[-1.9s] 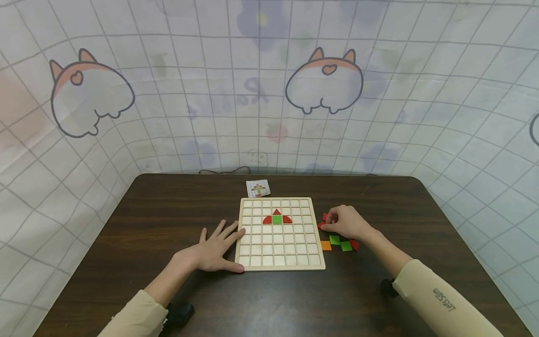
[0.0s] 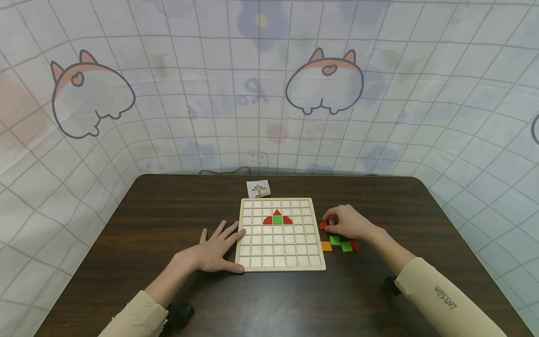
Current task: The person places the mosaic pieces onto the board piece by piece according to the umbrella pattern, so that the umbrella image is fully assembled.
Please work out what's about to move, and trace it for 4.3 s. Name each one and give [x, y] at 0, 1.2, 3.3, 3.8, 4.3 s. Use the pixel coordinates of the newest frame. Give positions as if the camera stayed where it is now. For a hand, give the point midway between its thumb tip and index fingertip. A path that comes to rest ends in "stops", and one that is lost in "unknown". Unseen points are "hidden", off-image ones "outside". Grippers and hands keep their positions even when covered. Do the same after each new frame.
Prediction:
red quarter-circle tile: [323, 226] [294, 219] [258, 230] stops
right hand: [321, 223] [294, 220] [260, 228] [259, 227] [266, 227]

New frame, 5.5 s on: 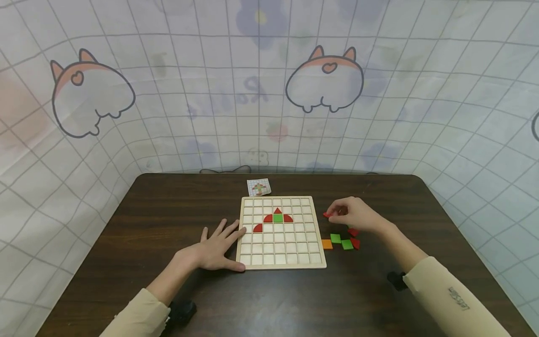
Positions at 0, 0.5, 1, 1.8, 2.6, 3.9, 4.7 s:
green square tile: hidden [350, 224] [350, 220] [350, 217] [341, 215] [298, 217] [284, 223]
right hand: [325, 216] [345, 218] [347, 216] [347, 217] [338, 214] [299, 217] [285, 222]

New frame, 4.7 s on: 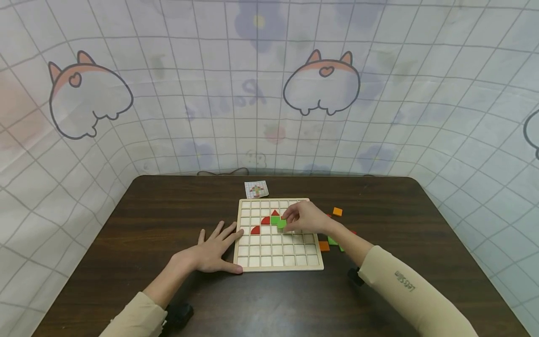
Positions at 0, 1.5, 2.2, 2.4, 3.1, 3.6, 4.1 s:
green square tile: [281, 225] [267, 228] stops
right hand: [282, 223] [267, 228] [272, 227] [279, 224] [306, 215] [324, 209] [334, 207]

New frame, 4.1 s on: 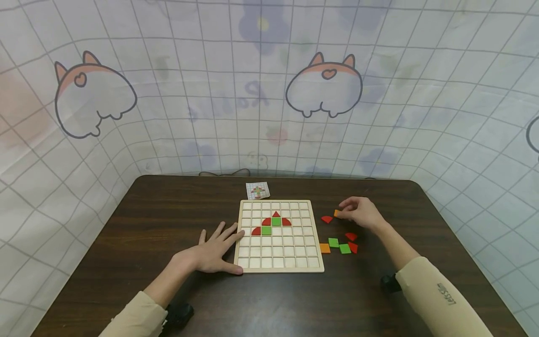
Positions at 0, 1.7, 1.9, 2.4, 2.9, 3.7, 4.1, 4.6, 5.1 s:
orange square tile: [338, 213] [336, 212] [333, 212] [322, 213] [309, 217] [287, 226] [281, 229] stops
right hand: [335, 209] [335, 212] [332, 211] [321, 212] [308, 217] [287, 225] [282, 227] stops

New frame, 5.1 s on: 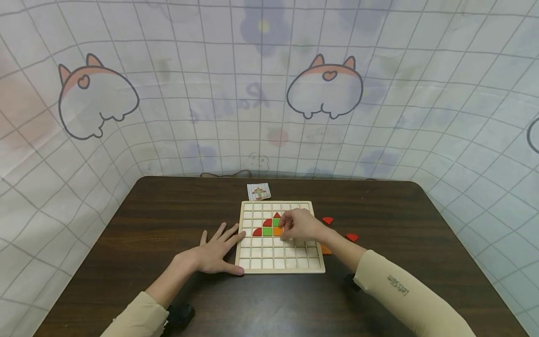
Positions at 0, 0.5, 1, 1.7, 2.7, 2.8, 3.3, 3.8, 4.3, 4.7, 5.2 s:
green square tile: [334, 244] [334, 244] [334, 244] [334, 244] [334, 243] [334, 243] [333, 241] [330, 234] [321, 229] [310, 229] [299, 228]
right hand: [280, 230] [293, 225] [307, 226] [324, 233] [332, 241] [332, 241] [331, 240] [327, 232] [318, 229] [310, 228] [298, 228]

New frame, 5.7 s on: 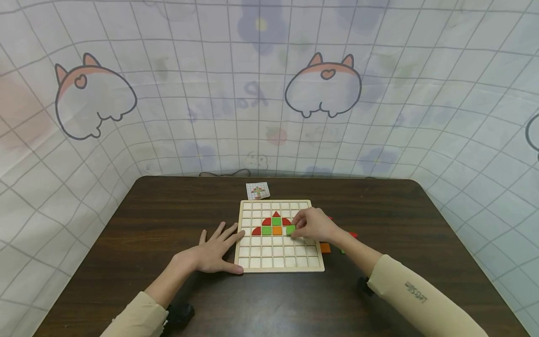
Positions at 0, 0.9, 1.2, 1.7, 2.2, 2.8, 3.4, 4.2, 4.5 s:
right hand: [290, 229] [290, 227] [301, 222] [320, 213] [325, 215] stops

